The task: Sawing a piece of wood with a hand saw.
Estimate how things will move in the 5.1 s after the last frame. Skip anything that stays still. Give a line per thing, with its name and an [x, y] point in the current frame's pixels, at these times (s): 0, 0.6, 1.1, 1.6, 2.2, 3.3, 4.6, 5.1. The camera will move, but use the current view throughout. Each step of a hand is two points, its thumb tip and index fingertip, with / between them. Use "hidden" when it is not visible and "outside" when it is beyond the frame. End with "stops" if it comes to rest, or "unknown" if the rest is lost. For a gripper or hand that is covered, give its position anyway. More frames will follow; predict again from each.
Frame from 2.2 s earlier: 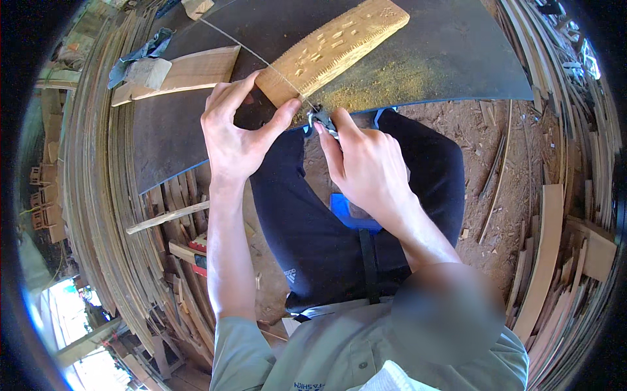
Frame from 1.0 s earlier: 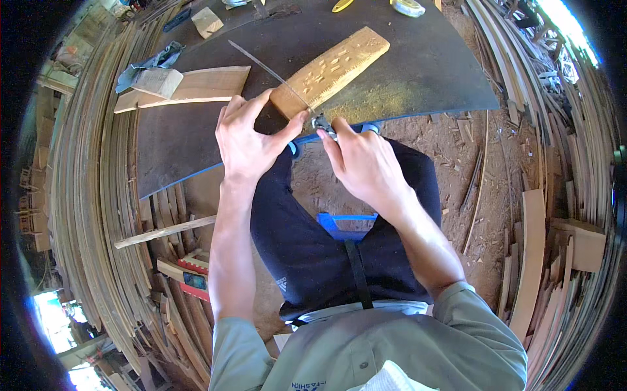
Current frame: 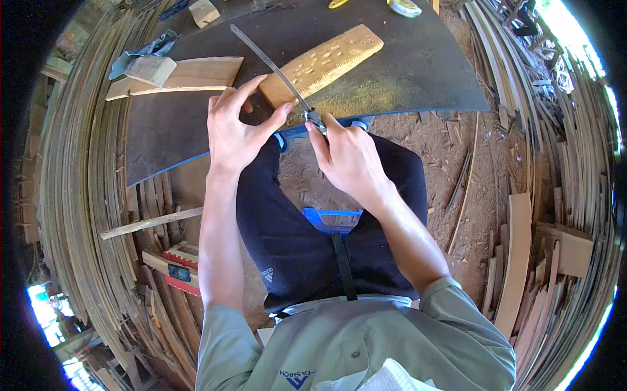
thick yellowish wood block: [321, 65] [319, 66] [307, 69] [317, 69] [307, 76] [322, 65] [317, 68] [325, 69]
folding hand saw: [302, 102] [288, 106] [354, 173] [298, 106] [299, 102] [318, 112] [288, 103] [298, 106]
left hand: [288, 110]/[265, 79] [281, 109]/[260, 80] [278, 101]/[256, 77] [286, 105]/[265, 80] [280, 104]/[259, 78] [291, 109]/[264, 80] [281, 110]/[259, 82] [286, 117]/[261, 86]
right hand: [309, 127]/[328, 137] [302, 134]/[319, 141] [357, 199]/[368, 200] [302, 132]/[319, 139] [303, 127]/[321, 136] [325, 146]/[339, 149] [300, 132]/[316, 137] [305, 130]/[320, 137]

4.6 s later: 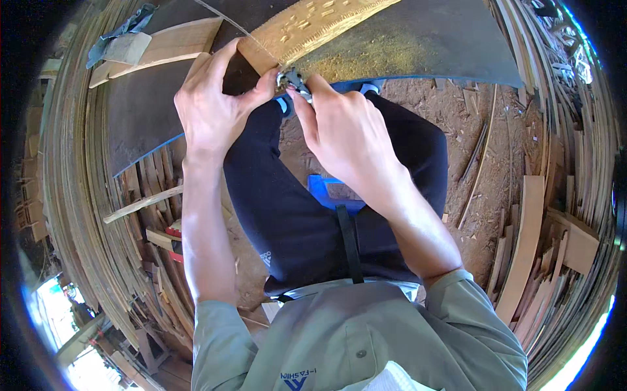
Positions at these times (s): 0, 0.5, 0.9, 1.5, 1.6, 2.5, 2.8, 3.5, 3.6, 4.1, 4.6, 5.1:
thick yellowish wood block: [315, 20] [325, 20] [330, 14] [320, 16] [327, 15] [320, 15] [316, 14] [314, 11] [315, 13] [318, 13] [318, 14] [276, 10]
folding hand saw: [278, 64] [292, 66] [294, 55] [282, 64] [296, 58] [292, 63] [294, 59] [419, 135] [377, 107] [294, 55] [308, 64] [480, 76]
left hand: [271, 72]/[241, 41] [277, 82]/[244, 46] [282, 69]/[244, 39] [275, 74]/[239, 42] [282, 68]/[244, 38] [278, 66]/[240, 43] [276, 65]/[238, 43] [277, 61]/[240, 43] [278, 62]/[240, 43] [279, 66]/[240, 47] [288, 72]/[247, 50] [230, 47]/[191, 26]
right hand: [294, 99]/[316, 105] [301, 97]/[321, 104] [305, 89]/[325, 97] [301, 99]/[319, 103] [310, 99]/[326, 102] [303, 96]/[327, 103] [303, 92]/[327, 100] [404, 174]/[408, 170] [377, 149]/[386, 147] [302, 90]/[325, 98] [322, 104]/[342, 107] [459, 107]/[443, 147]

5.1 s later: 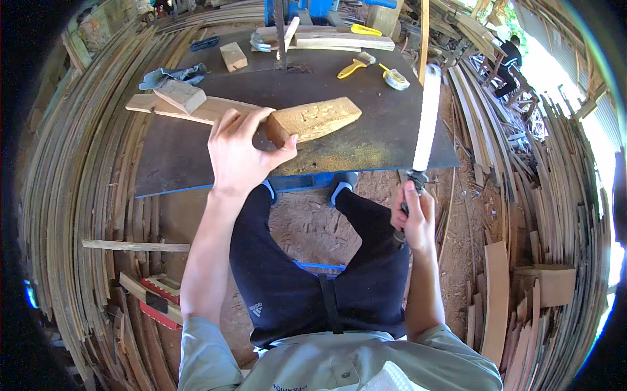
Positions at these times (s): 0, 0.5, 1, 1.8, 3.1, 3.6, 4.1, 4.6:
thick yellowish wood block: [315, 119] [298, 98] [309, 101] [309, 102] [291, 123] [290, 145] stops
folding hand saw: [420, 161] [425, 184] [429, 193] [422, 193] [403, 206] [359, 180] [342, 146] [341, 140]
left hand: [284, 134]/[266, 111] [314, 56]/[291, 34] [325, 81]/[319, 32] [317, 80]/[317, 33] [326, 120]/[300, 90] [321, 149]/[307, 125] stops
right hand: [408, 181]/[401, 208] [422, 206]/[421, 210] [426, 216]/[427, 218] [417, 217]/[418, 219] [397, 228]/[394, 235] [359, 209]/[365, 206] [340, 172]/[351, 175] [339, 164]/[349, 167]

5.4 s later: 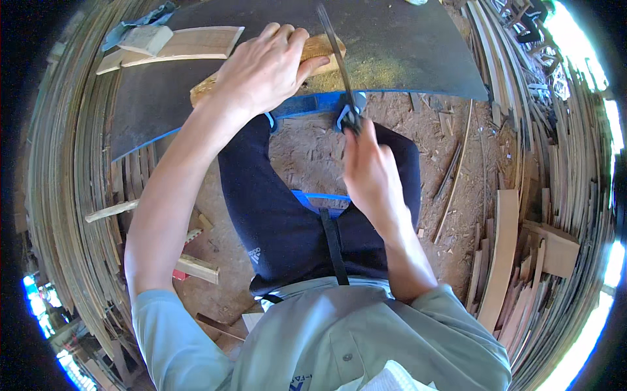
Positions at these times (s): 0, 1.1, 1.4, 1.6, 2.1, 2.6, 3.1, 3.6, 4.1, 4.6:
folding hand saw: [350, 100] [334, 55] [335, 57] [339, 74] [391, 171] [364, 152] [375, 147] [380, 131] [339, 65] [345, 58]
left hand: [313, 62]/[296, 37] [322, 63]/[292, 38] [319, 66]/[292, 39] [315, 63]/[291, 37] [320, 75]/[287, 36] [308, 63]/[279, 38] [303, 55]/[279, 43] [311, 65]/[282, 39] [322, 61]/[294, 40] [329, 58]/[299, 40]
right hand: [348, 135]/[360, 136] [335, 87]/[347, 90] [334, 89]/[347, 92] [340, 108]/[353, 110] [383, 196]/[392, 194] [363, 185]/[367, 179] [371, 179]/[375, 181] [376, 163]/[382, 163] [340, 95]/[350, 100] [340, 84]/[352, 87]

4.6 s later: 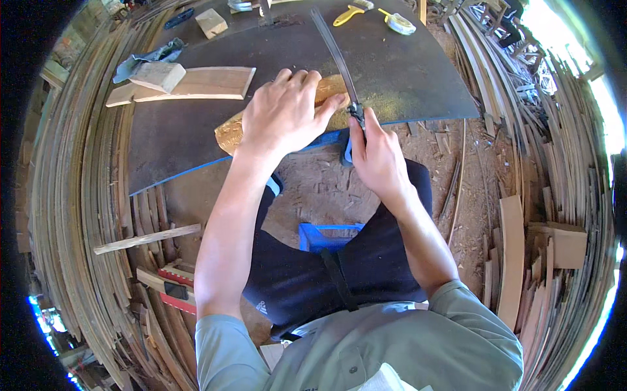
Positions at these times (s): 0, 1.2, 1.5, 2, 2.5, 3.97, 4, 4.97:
folding hand saw: [353, 97] [349, 92] [370, 158] [350, 101] [350, 101] [348, 91] [347, 96] [355, 89]
right hand: [351, 121]/[360, 122] [347, 119]/[357, 123] [369, 184]/[374, 174] [350, 130]/[362, 135] [349, 135]/[359, 130] [348, 125]/[355, 130] [347, 130]/[353, 134] [350, 113]/[360, 124]

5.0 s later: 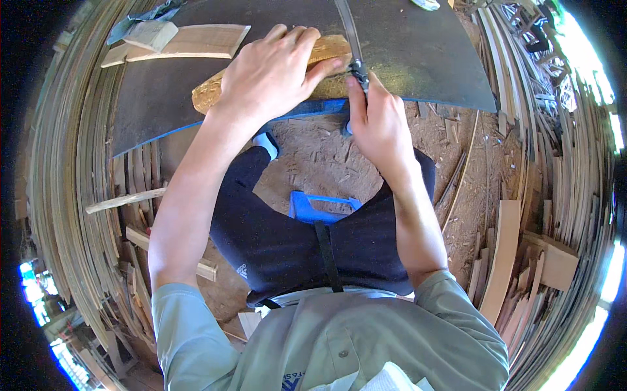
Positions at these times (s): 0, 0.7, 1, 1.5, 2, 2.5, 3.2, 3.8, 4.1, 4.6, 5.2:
thick yellowish wood block: [272, 70] [273, 70] [273, 70] [271, 72] [271, 68] [272, 67] [270, 70] [272, 64] [244, 26] [217, 18] [230, 20]
folding hand saw: [356, 55] [390, 160] [361, 68] [350, 62] [407, 172] [358, 70] [355, 60] [428, 165] [432, 147] [403, 144] [409, 147]
left hand: [333, 65]/[306, 35] [336, 63]/[308, 35] [334, 62]/[305, 36] [331, 64]/[304, 37] [329, 61]/[301, 33] [325, 61]/[300, 35] [325, 61]/[302, 36] [331, 64]/[301, 33] outside [208, 8]/outside outside
right hand: [347, 80]/[358, 93] [375, 183]/[375, 174] [356, 99]/[363, 105] [346, 89]/[358, 101] [397, 196]/[397, 195] [356, 104]/[365, 113] [348, 95]/[354, 104] [413, 193]/[410, 201] [412, 177]/[410, 186] [389, 181]/[392, 180] [391, 191]/[396, 198]

